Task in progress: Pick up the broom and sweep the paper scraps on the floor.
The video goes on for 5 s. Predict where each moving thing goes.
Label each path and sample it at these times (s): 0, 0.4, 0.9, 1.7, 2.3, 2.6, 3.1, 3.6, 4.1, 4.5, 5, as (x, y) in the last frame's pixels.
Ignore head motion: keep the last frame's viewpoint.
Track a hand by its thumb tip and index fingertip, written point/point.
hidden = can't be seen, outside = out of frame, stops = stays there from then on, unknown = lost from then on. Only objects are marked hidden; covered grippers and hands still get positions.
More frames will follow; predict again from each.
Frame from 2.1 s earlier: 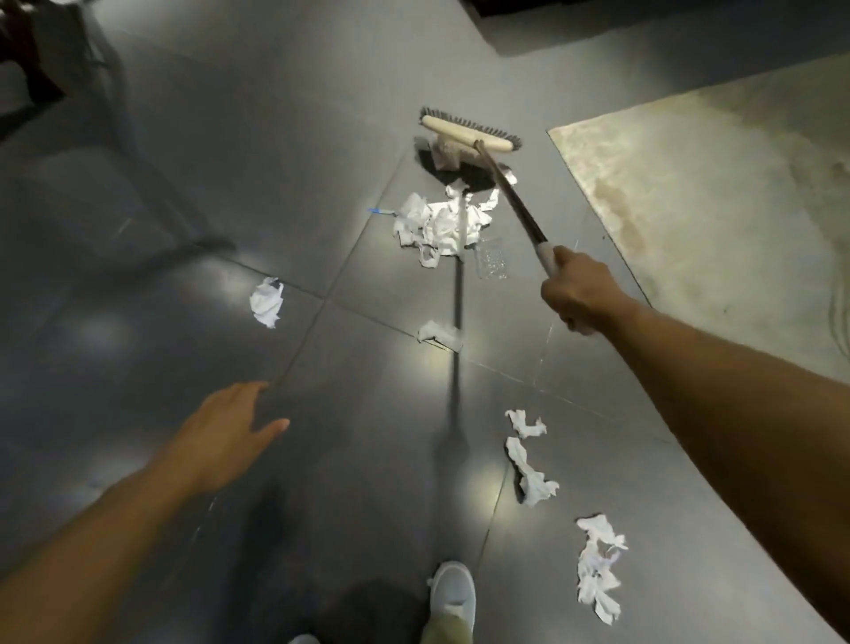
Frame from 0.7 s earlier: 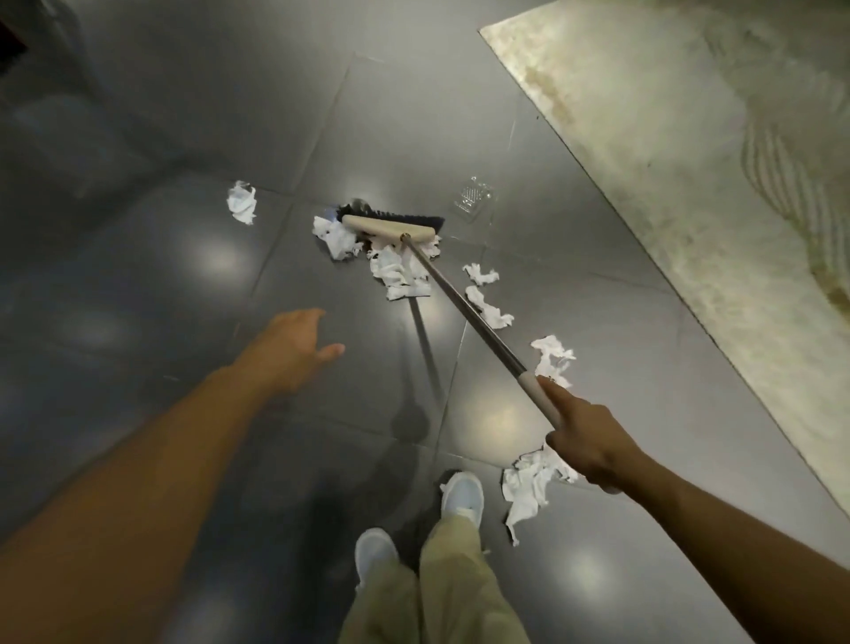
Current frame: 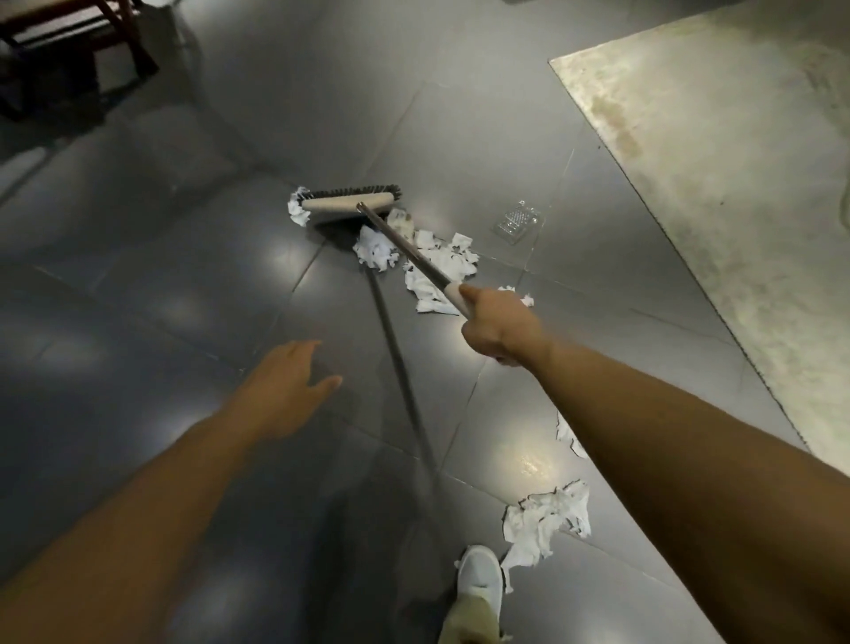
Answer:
broom with metal handle: (409, 252) (364, 242) (439, 310) (692, 366) (673, 299) (688, 407) outside (722, 537) (666, 494) outside outside
clump of crumpled white paper: (438, 268) (438, 268) (438, 268) (438, 268) (438, 268) (560, 381) (626, 540) (609, 491) (609, 491) (585, 480) (541, 430)
crumpled white paper ball: (297, 206) (296, 216) (327, 261) (386, 333) (386, 333) (386, 333) (386, 333) (386, 333) (426, 391) (517, 503) outside
long crumpled white paper: (570, 434) (570, 434) (570, 434) (570, 434) (570, 434) (570, 434) (603, 428) hidden hidden hidden hidden
left hand: (336, 376)/(315, 337) (283, 445)/(261, 408) (346, 461)/(317, 420) (578, 519)/(520, 461) (568, 557)/(510, 514) (590, 624)/(527, 571) outside outside outside outside outside
right hand: (478, 320)/(461, 305) (408, 292)/(401, 288) (539, 366)/(502, 329) outside/(787, 402) (729, 362)/(706, 350) (800, 506)/(739, 448) outside outside/(787, 553) (808, 539)/(724, 487) outside outside

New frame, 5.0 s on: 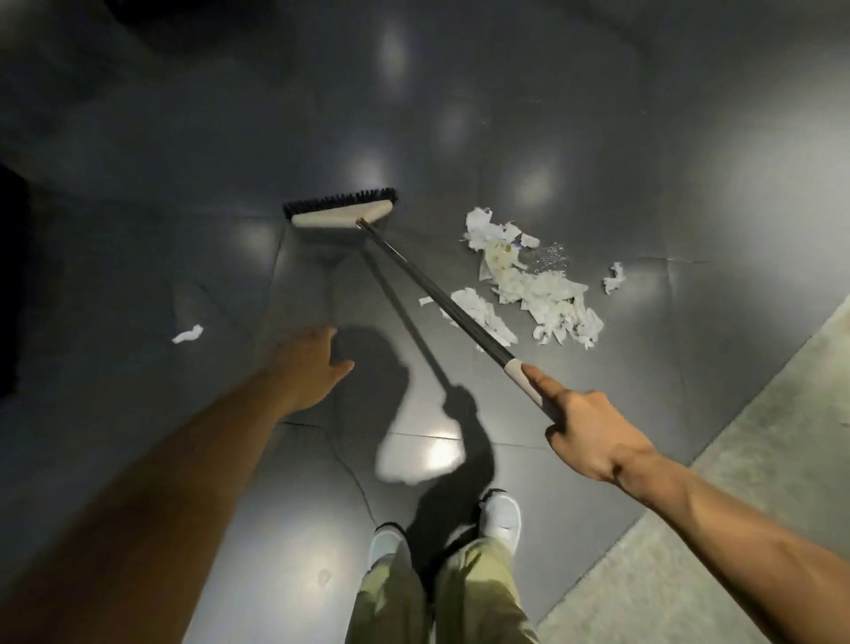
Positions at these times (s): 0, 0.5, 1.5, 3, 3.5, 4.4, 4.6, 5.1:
broom with metal handle: (436, 293) (259, 333) (584, 249) outside (778, 161) (755, 295) (711, 221) (574, 148)
crumpled white paper scrap: hidden hidden (828, 593) outside outside (729, 419) (694, 411) (630, 395)
left hand: (352, 359)/(329, 325) (301, 427)/(263, 409) (575, 440)/(510, 441) outside outside/(816, 339) (832, 353)/(813, 390) (807, 300)/(793, 338) (680, 199)/(664, 239)
right hand: (558, 427)/(524, 355) (377, 363)/(328, 332) (720, 212)/(658, 202) (833, 307)/(814, 353) (790, 0)/(772, 58) (731, 183)/(719, 229) (665, 106)/(666, 157) (581, 58)/(550, 80)

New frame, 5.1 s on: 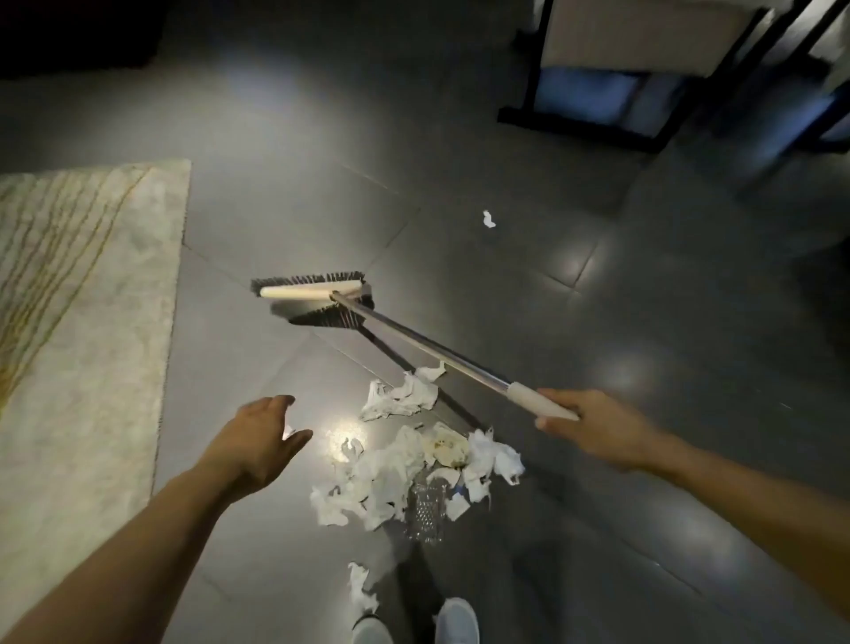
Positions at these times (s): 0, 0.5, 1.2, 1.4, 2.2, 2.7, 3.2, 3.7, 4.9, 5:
broom with metal handle: (422, 341) (517, 201) (534, 305) (545, 348) (537, 256) (502, 371) (585, 304) (507, 247) (479, 352) (492, 391)
tiny white paper scrap: (489, 219) (489, 219) (489, 219) (489, 219) (494, 226) (496, 247) (496, 247) (496, 247) (420, 274) (408, 288)
crumpled white paper scrap: (231, 433) (275, 441) stops
left hand: (312, 421)/(291, 390) (327, 377)/(301, 356) (382, 420)/(347, 394) (363, 499)/(328, 461) (363, 451)/(331, 433) (378, 510)/(348, 476) (391, 512)/(358, 477) (395, 439)/(362, 417) (380, 490)/(346, 459) (382, 511)/(347, 474)
right hand: (532, 417)/(525, 384) (567, 246)/(565, 239) (585, 356)/(575, 338) (631, 398)/(606, 378) (561, 302)/(565, 302) (578, 453)/(551, 403) (619, 367)/(608, 333) (567, 297)/(550, 276) (573, 415)/(535, 364) (595, 468)/(549, 408)

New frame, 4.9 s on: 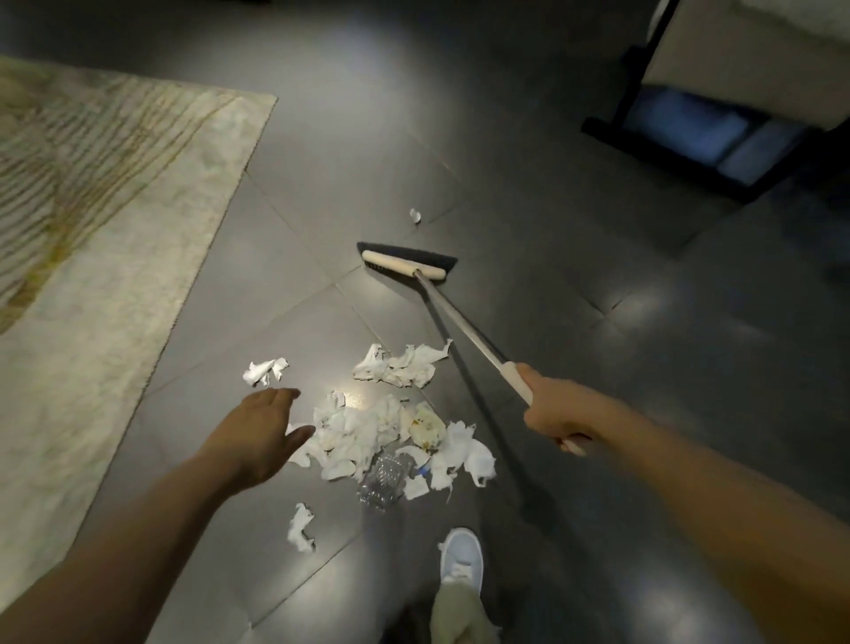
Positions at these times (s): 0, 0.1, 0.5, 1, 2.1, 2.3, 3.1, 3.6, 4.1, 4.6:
broom with metal handle: (461, 320) (458, 358) (464, 313) (472, 248) (658, 434) (760, 276) outside outside outside outside
tiny white paper scrap: (416, 215) (401, 227) (401, 227) (414, 203) hidden hidden hidden hidden hidden hidden
left hand: (317, 417)/(298, 381) (308, 433)/(291, 392) (268, 428)/(251, 380) (310, 376)/(286, 341) (461, 439)/(408, 381) (563, 296)/(499, 253) outside outside outside outside
right hand: (534, 410)/(515, 351) (536, 465)/(512, 395) (530, 412)/(509, 358) (501, 317)/(499, 296) outside/(773, 466) outside outside outside outside outside

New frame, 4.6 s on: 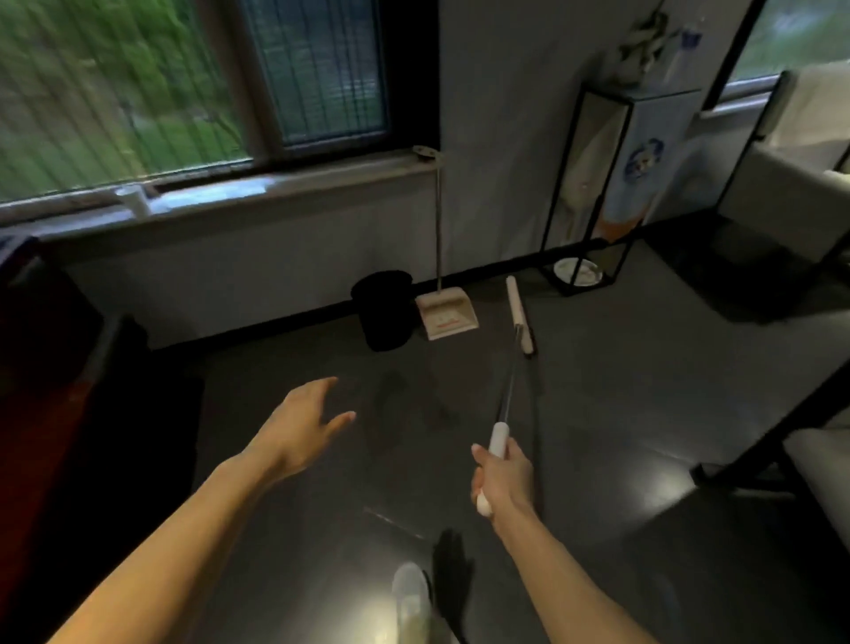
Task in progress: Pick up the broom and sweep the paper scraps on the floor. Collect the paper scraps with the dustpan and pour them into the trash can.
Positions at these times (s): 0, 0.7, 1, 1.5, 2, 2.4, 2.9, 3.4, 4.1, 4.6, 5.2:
broom with metal handle: (510, 378) (456, 236) (433, 202) (451, 185) (449, 170) (435, 176) (417, 186) (389, 208) (307, 339) (418, 617) hidden
beige long-handled dustpan: (446, 309) (446, 309) (446, 309) (446, 309) (446, 309) (444, 310) (444, 311) (446, 336) (432, 495) outside outside
left hand: (353, 411)/(332, 373) (348, 209)/(351, 200) (353, 172)/(363, 163) (401, 140)/(412, 132) (441, 158)/(457, 152) (436, 173)/(446, 171) (422, 176)/(430, 177) (410, 192)/(424, 194) (391, 293)/(406, 302) (524, 477)/(558, 497) outside
right hand: (474, 449)/(487, 435) (404, 261)/(430, 266) (396, 214)/(406, 224) (413, 191)/(422, 202) (417, 173)/(424, 183) (408, 184)/(413, 182) (393, 194)/(391, 187) (367, 211)/(369, 211) (301, 328)/(297, 319) (387, 514)/(387, 558) outside

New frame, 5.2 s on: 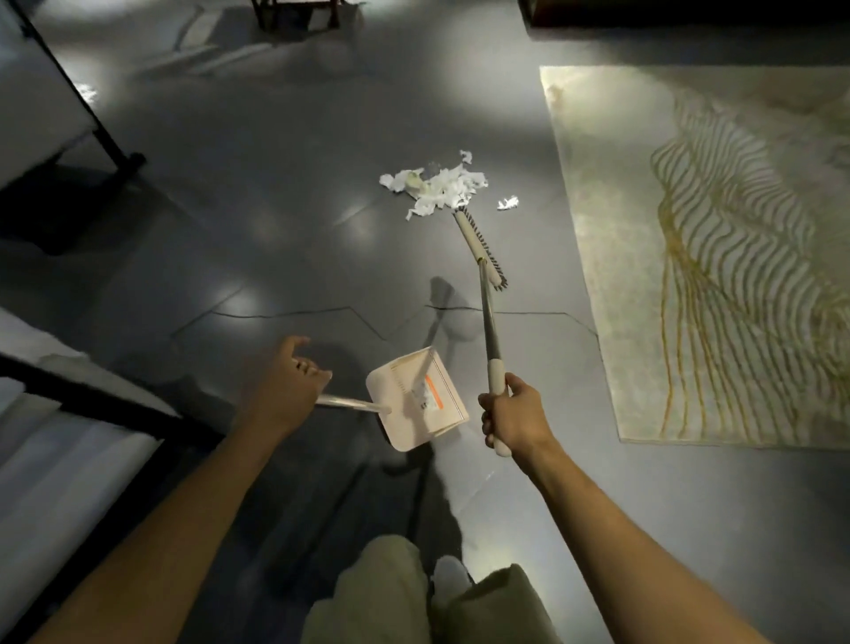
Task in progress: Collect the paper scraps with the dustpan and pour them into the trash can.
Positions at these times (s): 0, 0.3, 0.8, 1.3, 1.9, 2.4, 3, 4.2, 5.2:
broom with metal handle: (489, 315) (441, 199) (450, 112) (488, 78) (454, 50) (469, 50) (446, 60) (408, 57) (421, 27)
beige long-handled dustpan: (412, 400) (388, 319) (381, 240) (392, 208) (397, 199) (391, 201) (407, 184) (379, 195) (386, 188)
clump of crumpled white paper: (442, 187) (442, 187) (442, 187) (442, 187) (433, 46) (433, 59) (417, 52) (390, 76) (391, 98)
crumpled white paper scrap: (507, 203) (507, 203) (507, 203) (507, 203) (444, 50) hidden hidden hidden hidden
left hand: (326, 369)/(310, 344) (319, 223)/(301, 204) (338, 110)/(323, 95) (349, 70)/(337, 58) (359, 60)/(343, 43) (361, 53)/(340, 46) (372, 34)/(357, 30) (329, 51)/(307, 51) (336, 48)/(321, 41)
right hand: (483, 394)/(491, 373) (437, 247)/(445, 243) (438, 140)/(449, 147) (480, 103)/(481, 106) (450, 72)/(450, 69) (472, 70)/(471, 73) (467, 71)/(462, 73) (426, 65)/(424, 70) (451, 29)/(453, 38)

